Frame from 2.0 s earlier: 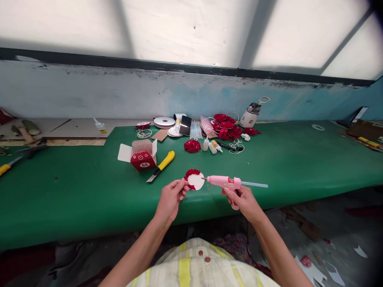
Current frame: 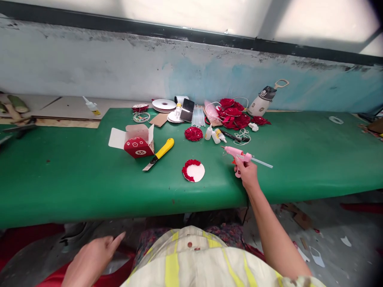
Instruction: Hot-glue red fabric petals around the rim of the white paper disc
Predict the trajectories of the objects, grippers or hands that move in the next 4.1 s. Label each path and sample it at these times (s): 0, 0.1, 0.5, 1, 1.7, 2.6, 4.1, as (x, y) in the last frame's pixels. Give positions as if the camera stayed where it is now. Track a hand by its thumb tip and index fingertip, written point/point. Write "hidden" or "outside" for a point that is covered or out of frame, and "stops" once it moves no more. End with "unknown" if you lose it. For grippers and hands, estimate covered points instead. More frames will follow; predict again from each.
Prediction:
white paper disc with red petal rim: (193, 171) (193, 171) (193, 171) (193, 171) (193, 171) (194, 170) (186, 176)
right hand: (236, 158)/(236, 163) (235, 156)/(235, 161) (238, 153)/(239, 151) (237, 152)/(241, 150) (235, 153)/(238, 150) (202, 171)/(205, 172) (195, 167)/(194, 169)

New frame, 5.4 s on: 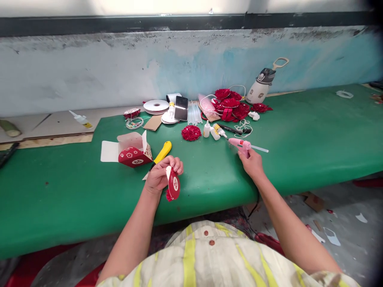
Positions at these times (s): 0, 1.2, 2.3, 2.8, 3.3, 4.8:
pink hot glue gun: (242, 145) (213, 183) (228, 170) (237, 165) (235, 168) (236, 169)
white paper disc with red petal rim: (173, 184) (178, 177) (186, 179) (192, 177) (192, 177) (190, 180)
left hand: (172, 168)/(171, 167) (176, 166)/(176, 164) (184, 168)/(184, 167) (187, 168)/(191, 167) (186, 168)/(189, 168) (186, 179)/(185, 167)
right hand: (239, 151)/(240, 150) (220, 191)/(221, 194) (234, 177)/(224, 175) (238, 174)/(235, 172) (235, 178)/(233, 176) (235, 178)/(233, 176)

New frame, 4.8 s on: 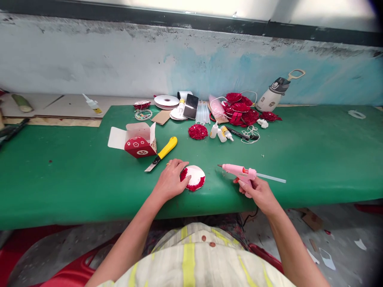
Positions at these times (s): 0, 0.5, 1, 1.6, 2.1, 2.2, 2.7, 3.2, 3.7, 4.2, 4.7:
pink hot glue gun: (242, 172) (238, 149) (238, 151) (236, 153) (233, 150) stops
red patterned cardboard box: (140, 142) (140, 142) (140, 142) (140, 142) (140, 142) (140, 142) (140, 142) (140, 142) (140, 142) (139, 147) (141, 155)
left hand: (188, 176)/(189, 164) (196, 179)/(195, 162) (196, 177)/(194, 157) (180, 162)/(182, 159) (173, 157)/(172, 153) (173, 157)/(173, 152) (177, 160)/(178, 157) (176, 162)/(179, 159) (169, 165)/(173, 163) (137, 147)/(142, 142) (136, 154)/(142, 158)
right hand: (240, 182)/(236, 180) (232, 155)/(232, 157) (232, 158)/(230, 159) (231, 158)/(229, 158) (227, 155)/(228, 155) (227, 153)/(229, 152) (227, 153)/(228, 149) (241, 165)/(244, 160) (205, 172)/(204, 178) (190, 160)/(187, 161) (149, 149)/(152, 146)

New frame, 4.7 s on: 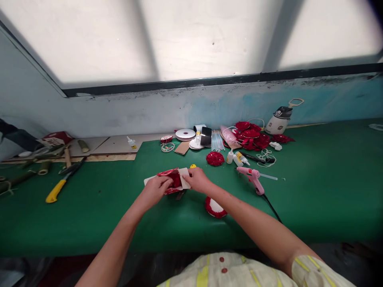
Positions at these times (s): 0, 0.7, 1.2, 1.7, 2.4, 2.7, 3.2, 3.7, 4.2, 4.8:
red patterned cardboard box: (172, 182) (173, 175) hidden hidden (173, 171) stops
small red fabric petal: hidden hidden (172, 162) (183, 167) (201, 176) (208, 178) (209, 181) (215, 185) (220, 192) (222, 195)
left hand: (171, 181)/(174, 185) (172, 174)/(178, 173) (171, 158)/(174, 161) (172, 157)/(173, 159) (204, 174)/(202, 173) (210, 179)/(207, 179) (210, 182)/(207, 181) (213, 185)/(215, 184) (219, 193)/(224, 191) (229, 201)/(231, 205)

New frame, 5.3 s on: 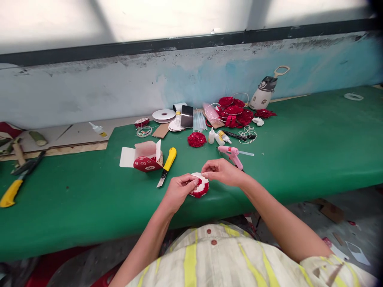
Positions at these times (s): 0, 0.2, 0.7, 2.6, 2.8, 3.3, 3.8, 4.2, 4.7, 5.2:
pink hot glue gun: (231, 152) (231, 152) (231, 152) hidden (232, 149) (220, 164) stops
small red fabric petal: (199, 182) (197, 180) (197, 182) (194, 160) stops
left hand: (201, 181)/(201, 185) (198, 180)/(199, 182) (197, 183)/(199, 184) (197, 161)/(196, 162) stops
right hand: (203, 175)/(203, 178) (205, 183)/(204, 185) (201, 185)/(200, 187) unknown

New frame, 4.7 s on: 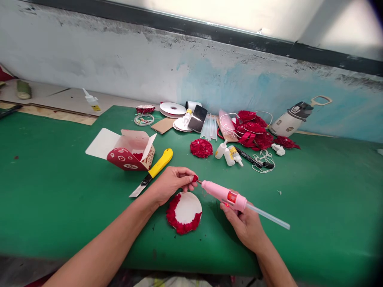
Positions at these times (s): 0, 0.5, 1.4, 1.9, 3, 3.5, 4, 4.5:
pink hot glue gun: (227, 195) (228, 196) (225, 200) (209, 196) (202, 206) (203, 204) (202, 208) (203, 212)
small red fabric petal: (195, 179) (192, 177) (184, 185) (181, 188) hidden hidden hidden hidden
left hand: (199, 178)/(198, 179) (195, 177)/(194, 179) (187, 184)/(184, 183) (183, 188)/(180, 188) (184, 222)/(192, 218) (183, 223)/(191, 219) (182, 225)/(191, 220) (172, 198)/(178, 197)
right hand: (223, 207)/(221, 201) (224, 206)/(221, 206) (223, 212)/(220, 216) (211, 205)/(225, 214) (206, 214)/(203, 215) (206, 213)/(207, 216) (205, 218)/(201, 216) (207, 219)/(201, 217)

